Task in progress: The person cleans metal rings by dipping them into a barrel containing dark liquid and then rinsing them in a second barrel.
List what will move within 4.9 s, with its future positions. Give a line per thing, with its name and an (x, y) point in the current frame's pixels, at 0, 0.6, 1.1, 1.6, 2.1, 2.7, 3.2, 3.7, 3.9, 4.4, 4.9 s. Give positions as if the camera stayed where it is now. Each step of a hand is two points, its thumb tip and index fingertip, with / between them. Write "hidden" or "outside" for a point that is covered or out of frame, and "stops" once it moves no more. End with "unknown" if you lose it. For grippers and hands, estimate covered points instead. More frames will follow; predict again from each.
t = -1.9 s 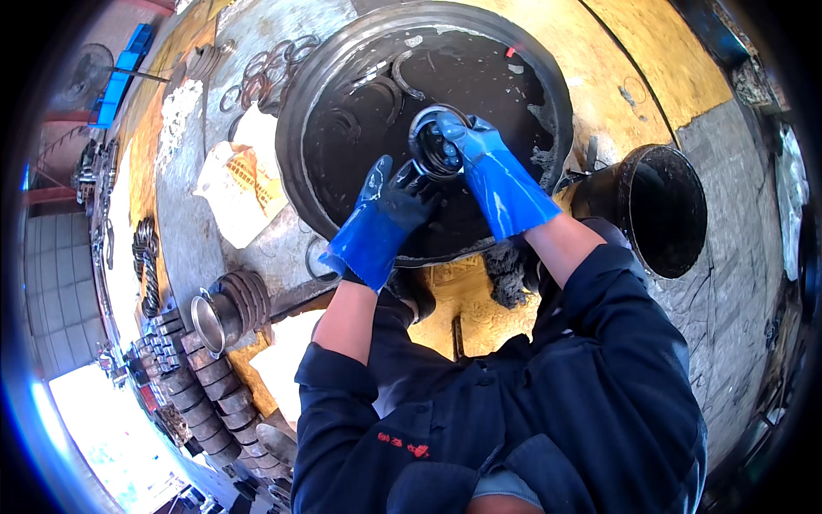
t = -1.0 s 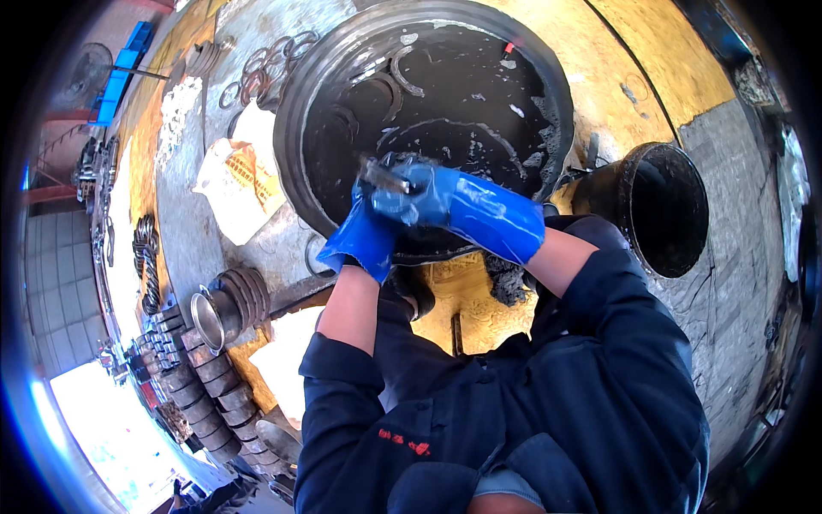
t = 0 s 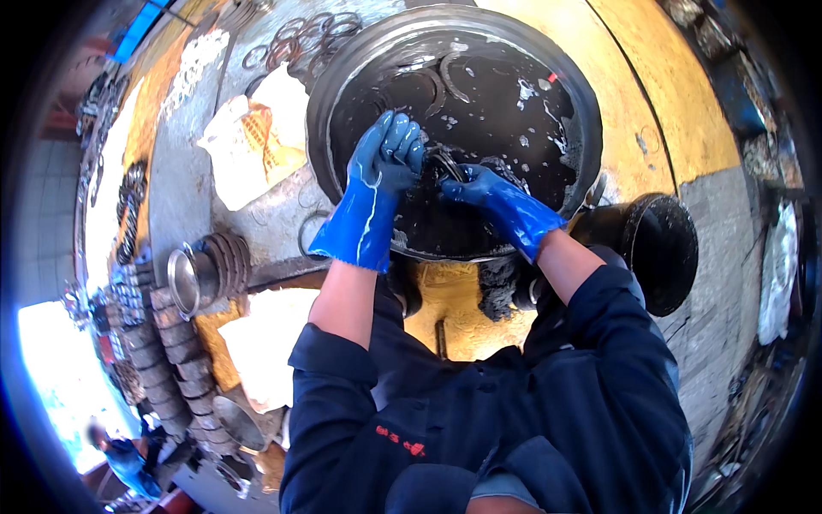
bunch of shiny metal rings: (443, 167) hidden hidden hidden hidden (467, 177) (460, 179) (470, 177) (470, 174) (471, 164) (472, 151)
left hand: (380, 119)/(384, 130) (367, 109)/(383, 103) (374, 107)/(389, 104) (384, 105)/(402, 99) (384, 109)/(399, 103) (390, 105)/(405, 101) (388, 109)/(404, 105) (387, 109)/(397, 110) (393, 106)/(406, 102) (389, 112)/(402, 108) (422, 137)/(439, 149)
right hand: (441, 189)/(440, 186) (466, 198)/(475, 194) (462, 212)/(472, 205) (471, 205)/(482, 195) (468, 212)/(474, 207) (466, 201)/(473, 198) (464, 205)/(471, 202) (467, 210)/(474, 205) (466, 204)/(474, 195) (473, 185)/(461, 182) (463, 173)/(455, 159)

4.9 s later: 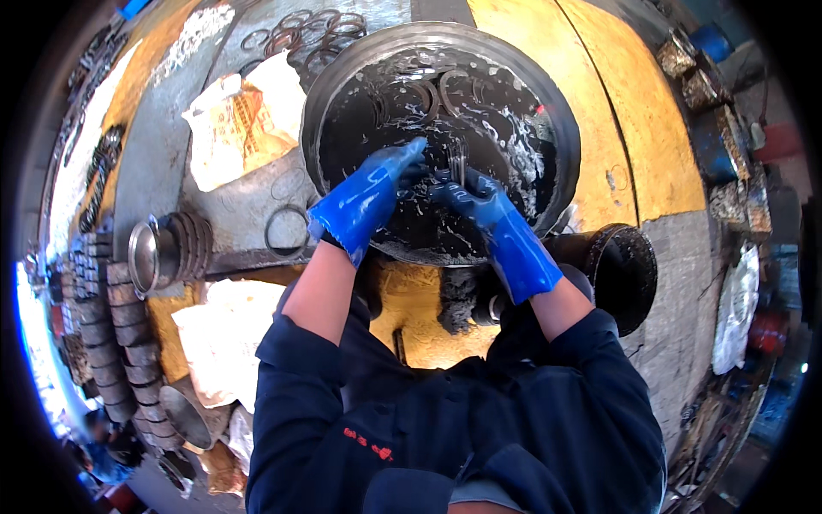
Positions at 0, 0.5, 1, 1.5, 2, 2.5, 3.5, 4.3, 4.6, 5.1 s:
bunch of shiny metal rings: (459, 164) (445, 163) (396, 156) (425, 166) (431, 152) (422, 145) (426, 143) (421, 139) (430, 145) (424, 147)
left hand: (419, 142)/(429, 157) (424, 152)/(437, 156) (376, 146)/(379, 140) (413, 157)/(417, 153) (392, 145)/(397, 144) (377, 133)/(398, 127) (409, 148)/(413, 139) (372, 137)/(392, 119) (394, 134)/(410, 133) (393, 145)/(411, 138)
right hand: (448, 183)/(441, 170) (435, 183)/(433, 171) (460, 160)/(464, 152) (454, 156)/(465, 161) (502, 124)/(486, 122) (467, 145)/(454, 152) (472, 151)/(480, 151) (482, 138)/(464, 143) (477, 136)/(452, 141) (477, 137)/(451, 142)

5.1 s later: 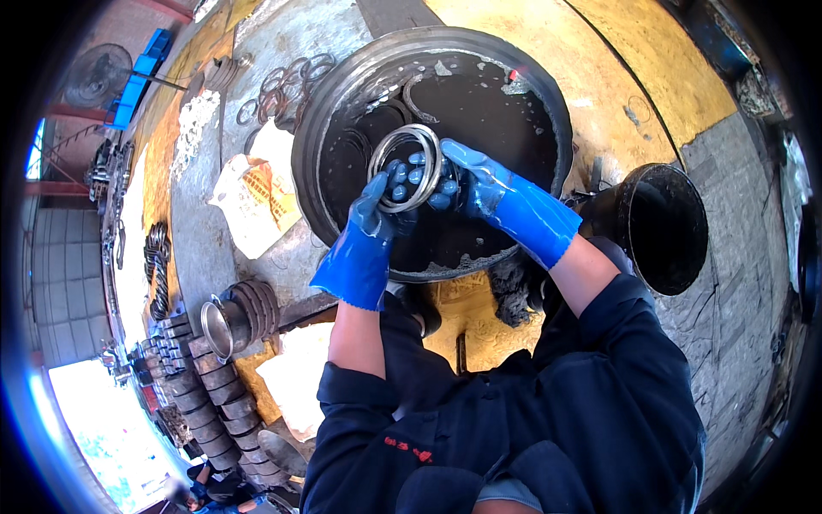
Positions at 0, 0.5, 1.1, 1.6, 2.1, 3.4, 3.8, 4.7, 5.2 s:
bunch of shiny metal rings: (405, 168) (409, 172) (408, 170) (411, 175) (405, 183) (419, 175) (417, 176) (384, 179) (418, 188)
bunch of black seal rings: hidden hidden hidden hidden (454, 145) hidden hidden (502, 142) (475, 180)
left hand: (379, 175)/(395, 161) (392, 179)/(408, 168) (374, 180)/(396, 166) (391, 178)/(392, 169) (389, 181)/(390, 173) (396, 179)/(396, 168) (390, 185)/(385, 170) (353, 180)/(358, 171) (390, 183)/(397, 173)
right hand: (444, 140)/(423, 155) (441, 157)/(431, 161) (447, 149)/(446, 157) (451, 153)/(463, 150) (452, 145)/(454, 150) (452, 157)/(458, 153) (452, 148)/(459, 147) (503, 97)/(488, 100) (462, 135)/(439, 149)

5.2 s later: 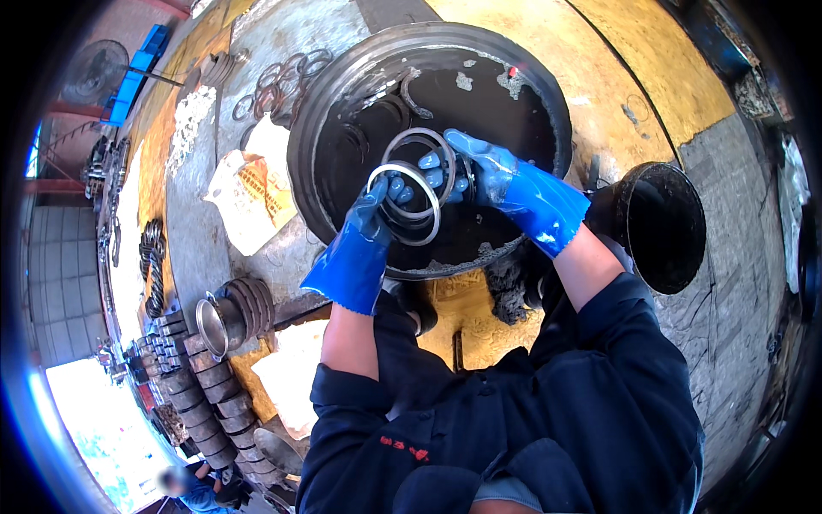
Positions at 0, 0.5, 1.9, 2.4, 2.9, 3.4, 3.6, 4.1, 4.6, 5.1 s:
bunch of shiny metal rings: (411, 186) (413, 183) (410, 181) (421, 184) (396, 189) hidden hidden hidden hidden (336, 190)
bunch of black seal rings: (469, 177) (475, 124) (457, 129) (473, 128) (495, 129) (460, 88) (310, 150) (337, 357) (350, 380) (350, 380)
left hand: (383, 182)/(389, 172) (388, 181)/(386, 171) (394, 181)/(391, 164) (400, 183)/(401, 169) (389, 182)/(392, 175) (431, 198)/(435, 182) (450, 175)/(454, 172) (427, 161)/(434, 162) (387, 152)/(389, 146) (311, 171)/(322, 156)
right hand: (455, 133)/(432, 147) (448, 140)/(447, 147) (442, 160)/(439, 153) (457, 130)/(453, 132) (497, 107)/(490, 109) (450, 110)/(445, 104) (315, 156)/(306, 150) (303, 371)/(304, 359) (344, 176)/(348, 169) (498, 195)/(498, 182)

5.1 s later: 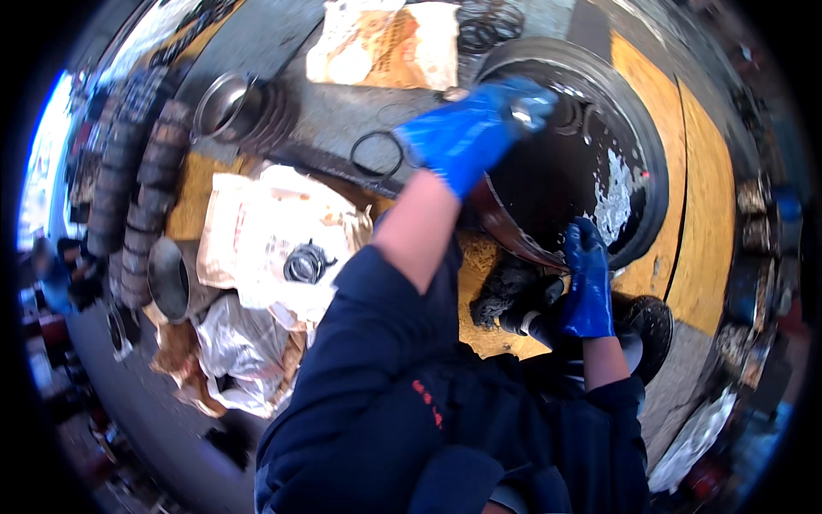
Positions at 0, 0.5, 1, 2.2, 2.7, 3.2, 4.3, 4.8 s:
bunch of shiny metal rings: (524, 116) (400, 139) (427, 154) hidden hidden hidden hidden hidden
left hand: (531, 87)/(543, 88) (416, 145)/(415, 148) (430, 163)/(429, 164) (413, 147)/(409, 142) (562, 165)/(554, 154) (556, 238)/(553, 222) (548, 243)/(540, 223) (560, 239)/(559, 223)
right hand: (578, 231)/(580, 224) (566, 243)/(572, 238) (572, 256)/(579, 249) (558, 248)/(575, 240) (594, 201)/(595, 199) (666, 327)/(664, 319) (623, 327)/(625, 317) (664, 337)/(659, 329)

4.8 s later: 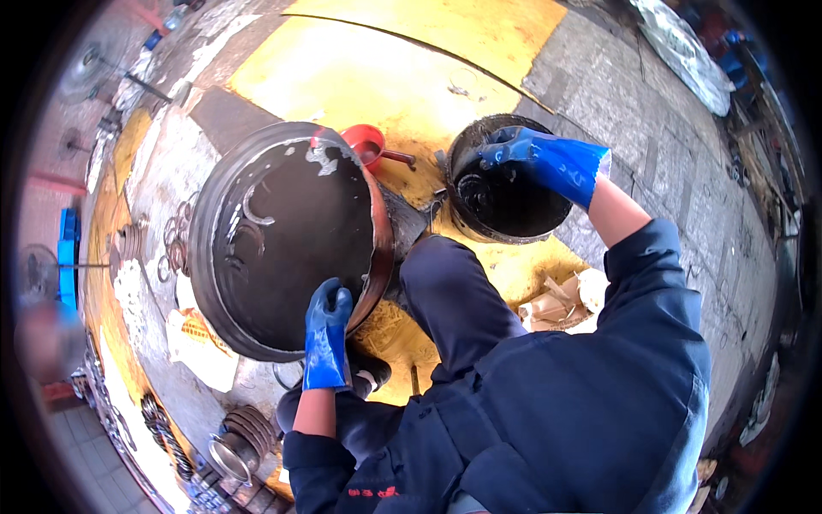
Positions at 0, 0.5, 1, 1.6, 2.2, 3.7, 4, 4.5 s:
bunch of dark oily metal rings: (470, 159) (283, 261) (312, 295) (329, 304) stops
left hand: (344, 291)/(335, 281) (267, 245)/(301, 233) (317, 301)/(324, 304) (329, 314)/(331, 319) stops
right hand: (492, 154)/(485, 153) (316, 272)/(311, 261) (495, 157)/(496, 153) (506, 184)/(508, 186) (529, 181)/(529, 181) (528, 182)/(529, 184) (519, 181)/(526, 181) (516, 187)/(522, 193)

